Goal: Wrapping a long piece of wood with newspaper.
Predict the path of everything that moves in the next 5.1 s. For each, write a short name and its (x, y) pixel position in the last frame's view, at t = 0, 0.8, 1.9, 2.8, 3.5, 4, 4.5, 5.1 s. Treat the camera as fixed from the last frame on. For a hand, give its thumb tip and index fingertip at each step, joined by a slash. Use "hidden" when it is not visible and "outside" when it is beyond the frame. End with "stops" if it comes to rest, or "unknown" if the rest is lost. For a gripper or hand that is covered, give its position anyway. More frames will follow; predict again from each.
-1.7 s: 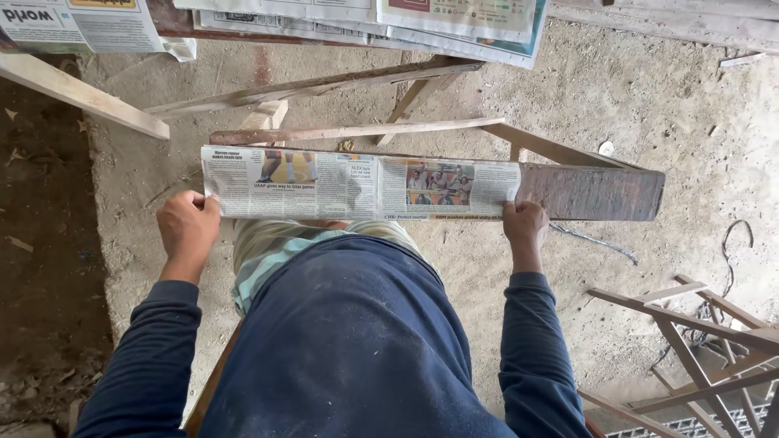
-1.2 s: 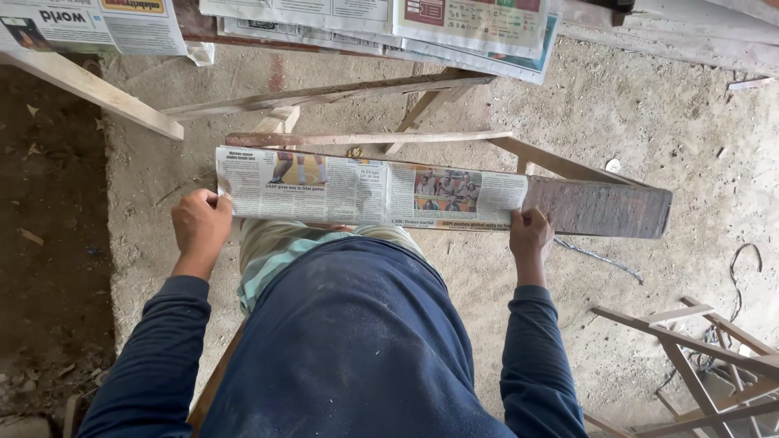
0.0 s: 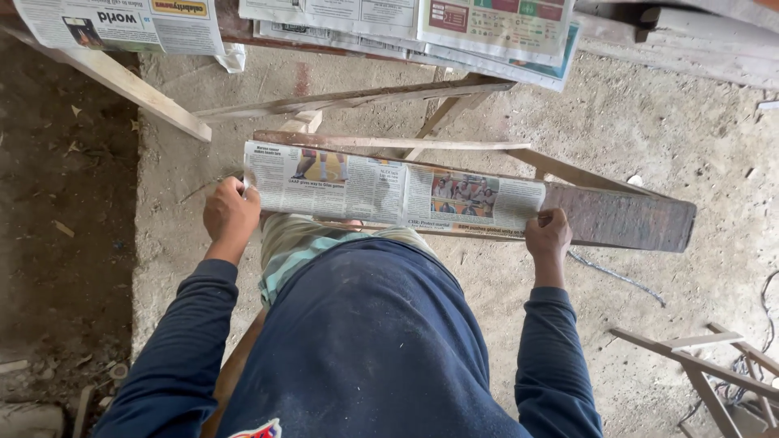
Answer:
folded newspaper strip: (393, 191) (392, 193) (399, 194) (407, 199) (404, 201) (400, 199) (396, 198) (409, 199)
left hand: (253, 188)/(243, 194) (253, 188)/(244, 193) (256, 181)/(248, 191) (264, 182)/(253, 196) (262, 183)/(252, 196) (262, 181)/(249, 196) (258, 181)/(247, 195) (291, 180)/(313, 166)

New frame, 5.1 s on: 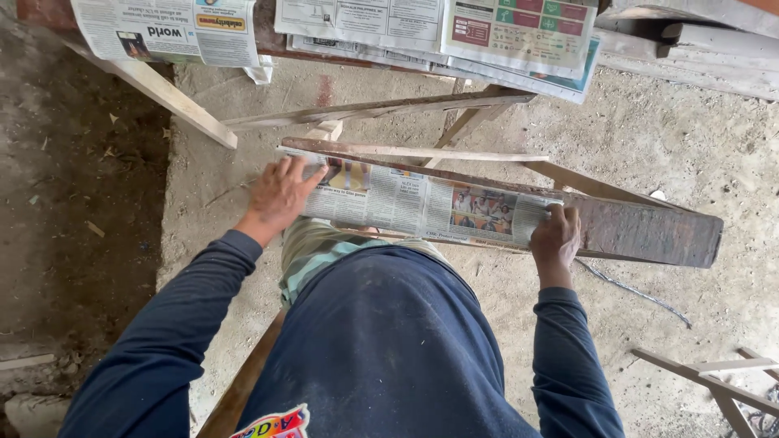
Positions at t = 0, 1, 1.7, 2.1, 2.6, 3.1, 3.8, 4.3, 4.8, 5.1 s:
folded newspaper strip: (416, 202) (399, 207) (409, 203) (407, 202) (403, 201) (399, 197) (393, 194) (400, 196) stops
left hand: (301, 182)/(322, 168) (376, 186)/(401, 175) (400, 193)/(417, 171) (381, 202)/(382, 171) (325, 175)/(329, 154) (327, 179)/(347, 165) (352, 194)/(337, 153) (352, 179)/(356, 161) (355, 178)/(362, 168) (357, 175)/(366, 163)
right hand: (545, 217)/(546, 210) (460, 192)/(463, 186) (408, 206)/(425, 174) (409, 206)/(423, 174) (409, 204)/(423, 173) (406, 204)/(421, 172) (471, 203)/(502, 175) (476, 208)/(485, 182) (474, 208)/(484, 190) (473, 208)/(480, 186)

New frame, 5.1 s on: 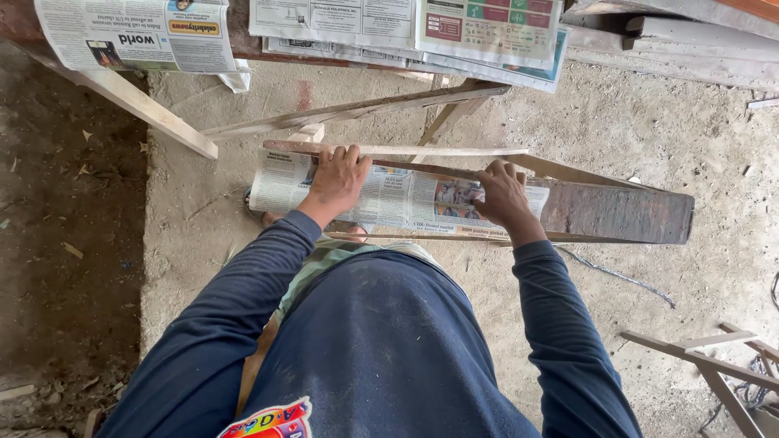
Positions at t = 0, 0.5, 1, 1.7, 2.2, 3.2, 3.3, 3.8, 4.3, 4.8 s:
folded newspaper strip: (399, 197) (401, 198) (398, 206) (409, 190) (403, 190) (394, 186) (394, 187) (392, 190) (402, 190) (395, 182)
left hand: (355, 177)/(363, 166) (355, 178)/(366, 166) (360, 183)/(371, 167) (358, 168)/(366, 161) (367, 182)/(380, 165) (404, 218)/(389, 167) (405, 218)/(390, 166) (387, 222)/(363, 172) (337, 214)/(314, 181) (353, 199)/(307, 173)
right hand: (470, 204)/(476, 183) (473, 206)/(474, 185) (475, 213)/(475, 213) (483, 180)/(485, 169) (480, 187)/(490, 167) (409, 210)/(420, 177) (410, 210)/(421, 176) (425, 220)/(456, 182) (499, 221)/(536, 199) (434, 197)/(444, 162)

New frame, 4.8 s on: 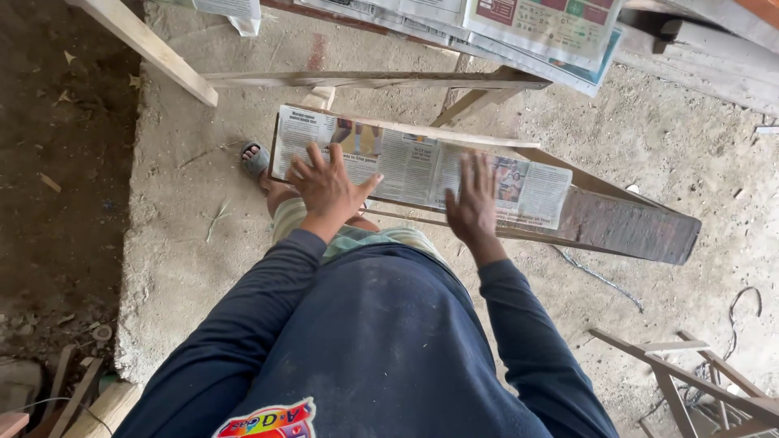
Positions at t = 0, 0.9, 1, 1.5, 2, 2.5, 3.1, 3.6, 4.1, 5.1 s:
folded newspaper strip: (420, 169) (424, 181) (423, 179) (424, 187) (424, 182) (428, 180) (421, 182) (422, 197) (416, 196) (421, 185)
left hand: (376, 181)/(331, 147) (410, 208)/(406, 160) (391, 204)/(382, 154) (312, 184)/(289, 141) (424, 195)/(436, 159) (379, 199)/(348, 130) (378, 199)/(359, 135) (395, 194)/(388, 145) (419, 218)/(421, 165) (327, 196)/(354, 173)
right hand: (456, 190)/(472, 155) (433, 202)/(447, 166) (433, 202)/(448, 167) (430, 203)/(445, 169) (430, 199)/(446, 165) (490, 207)/(517, 178) (484, 185)/(514, 157) (481, 184)/(491, 172) (441, 200)/(464, 169) (486, 237)/(500, 200)

